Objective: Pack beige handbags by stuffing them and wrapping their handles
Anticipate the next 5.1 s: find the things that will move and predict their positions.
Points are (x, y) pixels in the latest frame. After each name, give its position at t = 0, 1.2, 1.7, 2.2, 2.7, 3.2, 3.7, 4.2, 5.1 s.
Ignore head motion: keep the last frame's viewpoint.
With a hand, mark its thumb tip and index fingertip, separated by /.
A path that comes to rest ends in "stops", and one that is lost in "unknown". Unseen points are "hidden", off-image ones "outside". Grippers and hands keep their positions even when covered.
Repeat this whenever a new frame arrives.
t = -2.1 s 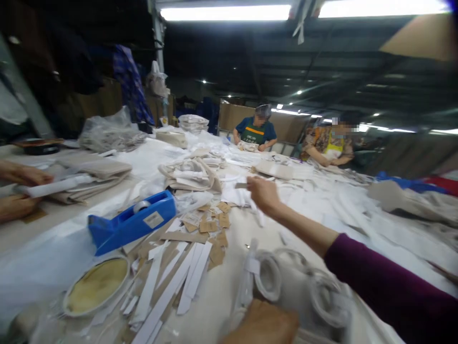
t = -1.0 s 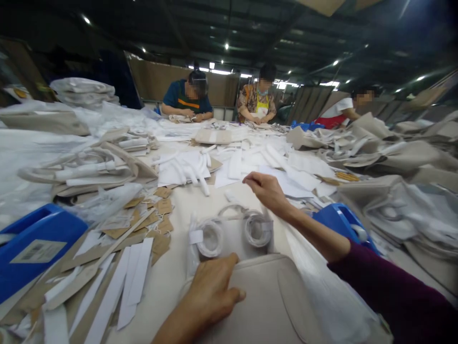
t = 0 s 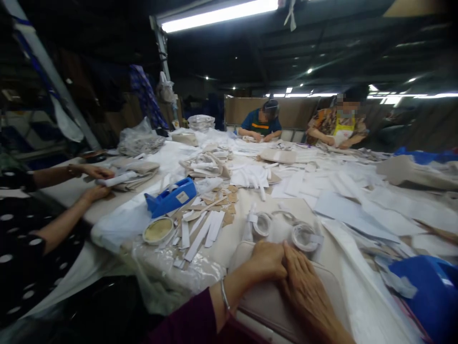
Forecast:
white foam handle sleeve: (262, 188) (262, 188) (282, 205) (316, 233) (386, 291) (351, 241) (263, 191) stops
left hand: (285, 272)/(284, 262) (291, 274)/(282, 255) (292, 273)/(283, 255) (292, 276)/(296, 264) (295, 276)/(296, 265) (293, 276)/(296, 266) (291, 277)/(293, 263) (291, 269)/(297, 256) (287, 221)/(289, 224)
right hand: (283, 272)/(286, 246) (311, 204)/(308, 208) unknown

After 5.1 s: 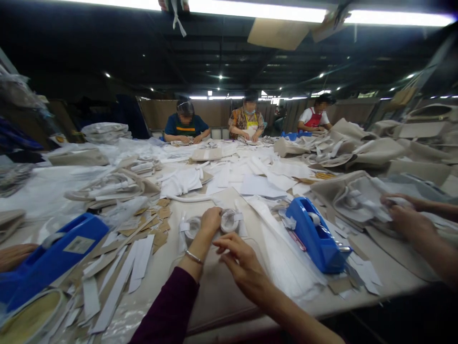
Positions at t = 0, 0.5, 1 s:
right hand: (227, 259)/(213, 249) (269, 231)/(267, 242) unknown

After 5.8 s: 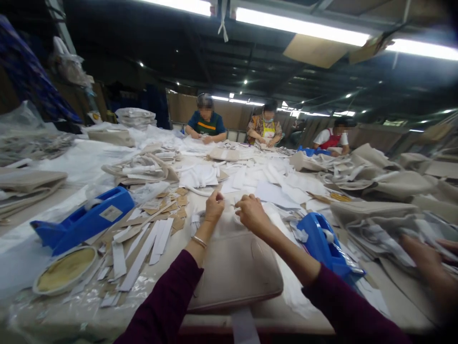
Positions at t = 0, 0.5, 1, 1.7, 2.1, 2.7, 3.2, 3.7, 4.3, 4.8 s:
long translucent wrapping strip: (243, 323) (245, 327) (246, 329) (232, 258) (231, 257) (237, 312) (237, 340) outside (229, 272) (228, 259)
left hand: (222, 201)/(223, 199) (217, 198)/(219, 194) (229, 211)/(233, 213) (232, 214)/(236, 214) (229, 220)/(242, 220) (231, 282)/(242, 270) (230, 284)/(242, 274) (232, 287)/(242, 270) (224, 285)/(233, 282) (228, 282)/(234, 259)
right hand: (240, 220)/(235, 219) (224, 204)/(227, 204) (233, 238)/(226, 245) (228, 289)/(226, 291) (223, 305)/(224, 299) outside outside outside (234, 249)/(233, 255) (232, 240)/(230, 244)

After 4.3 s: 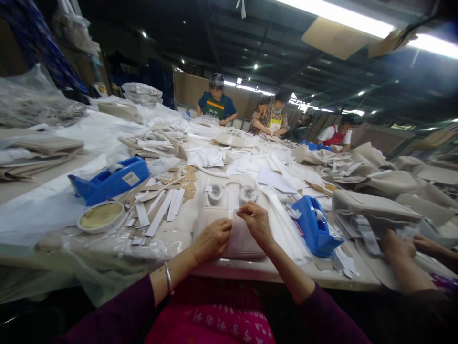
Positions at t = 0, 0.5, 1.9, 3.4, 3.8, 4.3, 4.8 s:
long translucent wrapping strip: (235, 229) (233, 223) (236, 218) (234, 224) stops
left hand: (230, 239)/(237, 238) (233, 237)/(238, 221) (236, 236)/(244, 223) (237, 237)/(240, 224) (237, 237)/(240, 224) (236, 237)/(240, 224) (236, 237)/(241, 220)
right hand: (240, 212)/(239, 216) (236, 209)/(235, 212) (336, 226)/(334, 220) (232, 205)/(236, 208) (233, 205)/(233, 206) (231, 204)/(228, 198) (237, 205)/(235, 204)

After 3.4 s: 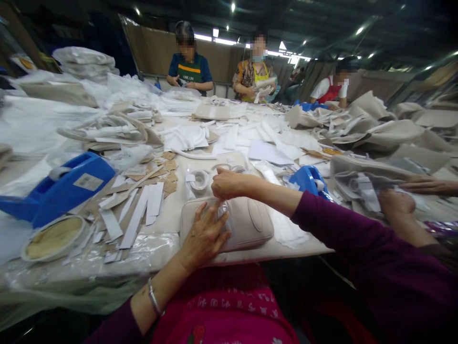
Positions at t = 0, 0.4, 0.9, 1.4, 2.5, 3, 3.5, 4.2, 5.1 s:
left hand: (228, 232)/(231, 216) (229, 232)/(231, 216) (228, 232)/(231, 216) (228, 232)/(232, 212) (193, 207)/(186, 191) (199, 198)/(195, 195) (209, 165)/(214, 159) (226, 166)/(233, 163) (217, 167)/(214, 162)
right hand: (219, 195)/(224, 197) (220, 195)/(221, 195) (219, 192)/(214, 186) (225, 194)/(223, 193) (250, 195)/(256, 188) (251, 197)/(254, 193) (248, 168)/(245, 171) unknown

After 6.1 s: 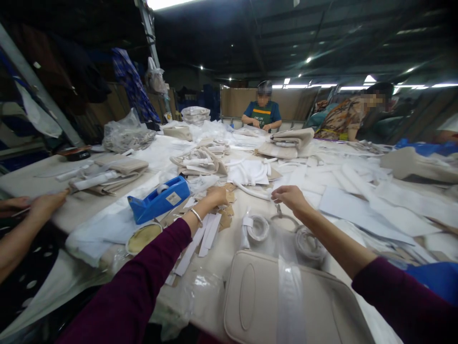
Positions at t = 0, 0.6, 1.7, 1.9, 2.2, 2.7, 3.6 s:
small brown cardboard piece: (228, 194) (221, 173) (266, 252) (262, 259) (240, 273) (233, 288) (186, 300)
short white paper strip: hidden (229, 164) (245, 213) (251, 223) (236, 237) (211, 251) (199, 268)
left hand: (228, 205)/(226, 201) (226, 167)/(221, 167) (251, 179)/(244, 175) (227, 190)/(234, 175) (224, 222)/(219, 214) (207, 229)/(202, 225) (196, 244)/(191, 237)
right hand: (275, 196)/(273, 197) (255, 190)/(251, 185) (243, 218)/(241, 211) (245, 229)/(237, 211) (228, 233)/(227, 221) (217, 239)/(214, 236) (198, 276)/(208, 228)

